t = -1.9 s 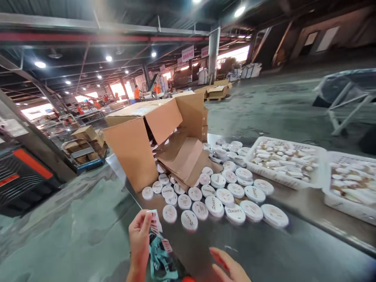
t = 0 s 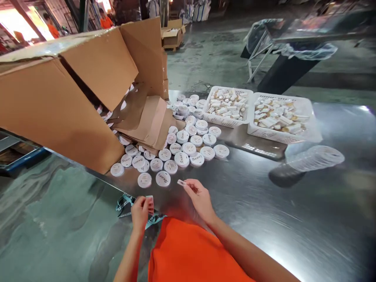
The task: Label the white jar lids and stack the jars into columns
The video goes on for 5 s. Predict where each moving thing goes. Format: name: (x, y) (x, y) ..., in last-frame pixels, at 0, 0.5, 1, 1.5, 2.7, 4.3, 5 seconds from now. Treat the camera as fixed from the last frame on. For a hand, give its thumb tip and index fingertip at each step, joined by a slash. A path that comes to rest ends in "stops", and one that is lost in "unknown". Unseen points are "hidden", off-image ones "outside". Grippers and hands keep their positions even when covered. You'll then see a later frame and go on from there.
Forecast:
strip of barcode labels: (150, 204) (152, 201) (153, 198) (166, 220) (169, 220) (174, 208) (173, 205)
round white jar: (145, 180) (147, 182) (149, 184) (169, 198) (168, 202) (223, 192) (223, 192)
small barcode sticker: (181, 183) (205, 190) (189, 184) (182, 202) (176, 207) (226, 195) (226, 195)
small barcode sticker: hidden hidden hidden hidden hidden (174, 201) (181, 187)
right hand: (185, 185)/(184, 185) (207, 197)/(206, 193) (191, 188)/(191, 188) (186, 201)/(189, 207) (182, 207)/(182, 211) (173, 204)/(174, 203) (186, 188)/(184, 190)

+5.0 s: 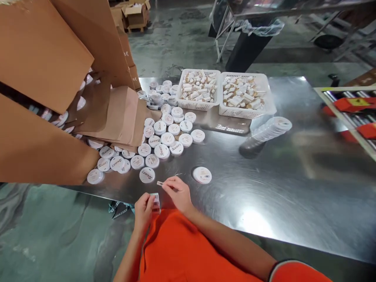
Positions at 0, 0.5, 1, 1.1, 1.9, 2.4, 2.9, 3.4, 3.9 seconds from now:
strip of barcode labels: (155, 203) (149, 190) (156, 197) (153, 202) (160, 236) (162, 225) (162, 223) stops
round white jar: (147, 175) (148, 171) (154, 189) (152, 193) (169, 198) (156, 202) stops
small barcode sticker: (160, 183) (165, 180) (170, 176) (171, 175) (179, 155) (173, 180) (166, 206) (165, 204) (163, 202)
left hand: (152, 195)/(152, 202) (144, 173)/(146, 173) (147, 183)/(149, 185) (144, 189)/(147, 191) (157, 227)/(159, 235) (157, 221)/(160, 227) (157, 218)/(159, 224) stops
right hand: (164, 184)/(163, 186) (150, 175)/(158, 161) (162, 196)/(157, 190) (165, 195)/(163, 183) (167, 187)/(175, 154) (173, 183)/(171, 178) (168, 201)/(170, 208) (167, 199)/(168, 205) (167, 197)/(168, 203)

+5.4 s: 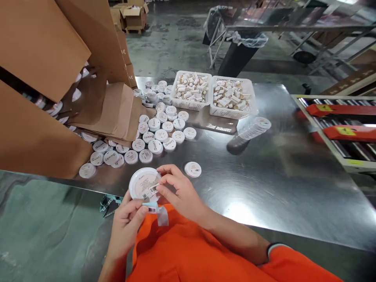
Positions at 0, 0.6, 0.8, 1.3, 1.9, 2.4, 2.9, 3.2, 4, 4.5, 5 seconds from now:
strip of barcode labels: (152, 208) (154, 206) (154, 207) (153, 201) (138, 190) (145, 191) (146, 187) (136, 185) (150, 197) (146, 202) (150, 202)
round white jar: (145, 186) (147, 185) (148, 187) (150, 184) (193, 167) stops
round white jar: (156, 146) (156, 146) (156, 146) (156, 146) (156, 146) (156, 146) (156, 146) (155, 145) (154, 177) (138, 182) (142, 183)
small barcode sticker: (154, 189) (154, 188) (156, 191) (155, 186) (180, 174) (196, 167) stops
small barcode sticker: hidden hidden hidden hidden hidden (143, 183) (151, 160) (156, 156) (171, 146) (156, 180) (152, 186)
left hand: (146, 204)/(149, 214) (149, 204)/(151, 212) (149, 204)/(153, 212) (149, 195)/(151, 203) (129, 186)/(133, 185) (144, 186)/(143, 185) (143, 180)/(143, 191) (133, 180)/(135, 186) (146, 188)/(148, 198) (141, 195)/(142, 202) (146, 196)/(148, 202)
right hand: (158, 186)/(158, 192) (153, 186)/(160, 187) (150, 196)/(153, 176) (160, 177)/(155, 167) (190, 162)/(191, 157) (146, 185)/(144, 182) (153, 163)/(152, 162) (154, 155)/(153, 139) (164, 179)/(168, 152) (161, 176)/(161, 181) (156, 185)/(156, 191)

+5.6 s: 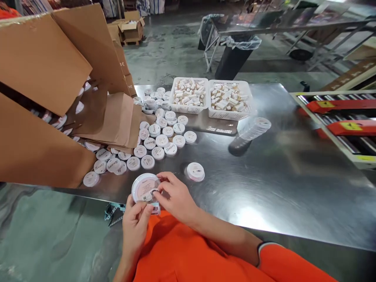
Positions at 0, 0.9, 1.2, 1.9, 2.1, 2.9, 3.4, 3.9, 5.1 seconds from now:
strip of barcode labels: (154, 209) (151, 203) (138, 202) (142, 196) (143, 195) (156, 195) (156, 204) (158, 208) (153, 209)
round white jar: (146, 190) (174, 166) (196, 170) (195, 171) (202, 171) stops
round white jar: (170, 150) (170, 150) (170, 150) (170, 150) (170, 150) (172, 175) (149, 188) (142, 187) (139, 191)
small barcode sticker: (153, 193) (177, 169) hidden hidden hidden (205, 173) stops
left hand: (151, 203)/(152, 211) (145, 197)/(148, 205) (133, 196)/(135, 194) (139, 190)/(140, 193) (140, 189)/(142, 193) (151, 187)/(154, 198) (151, 196)/(151, 208) (150, 203)/(150, 199) (148, 202)/(148, 213)
right hand: (156, 191)/(158, 195) (180, 169)/(178, 162) (203, 168)/(204, 164) (193, 176)/(192, 167) (185, 173)/(187, 158) (177, 172)/(167, 166) (157, 185)/(153, 176) (153, 203)/(152, 199) (155, 200)/(155, 204)

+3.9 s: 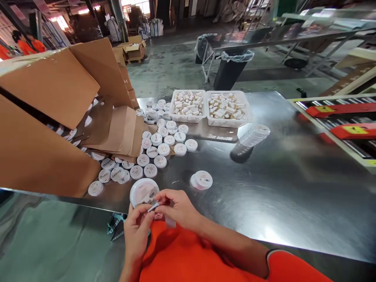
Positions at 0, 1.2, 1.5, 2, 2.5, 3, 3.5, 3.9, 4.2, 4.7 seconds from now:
strip of barcode labels: (159, 215) (155, 215) (153, 216) (154, 217) (156, 220) (157, 221) (162, 219) (145, 214) (143, 212) (142, 210)
round white jar: (144, 194) (142, 198) (145, 198) (146, 198) (148, 199) (152, 201) (180, 180) (201, 179) (206, 179) (206, 179)
small barcode sticker: (153, 207) (150, 207) (155, 197) (153, 200) (153, 200) (159, 199) (187, 181) (194, 176) (198, 174) (205, 170)
left hand: (152, 210)/(152, 206) (149, 209)/(150, 220) (148, 213)/(151, 218) (149, 213)/(152, 221) (151, 215)/(153, 226) (150, 213)/(153, 224) (158, 210)/(159, 221) (140, 206)/(143, 207) (139, 206)/(142, 209) (137, 207)/(141, 216)
right hand: (154, 209)/(154, 205) (156, 206)/(156, 210) (160, 193)/(162, 198) (158, 197)/(160, 203) (158, 196)/(160, 201) (161, 193)/(156, 187) (178, 195)/(180, 170) (202, 187)/(203, 173) (186, 175)/(187, 165) (162, 168)/(162, 160)

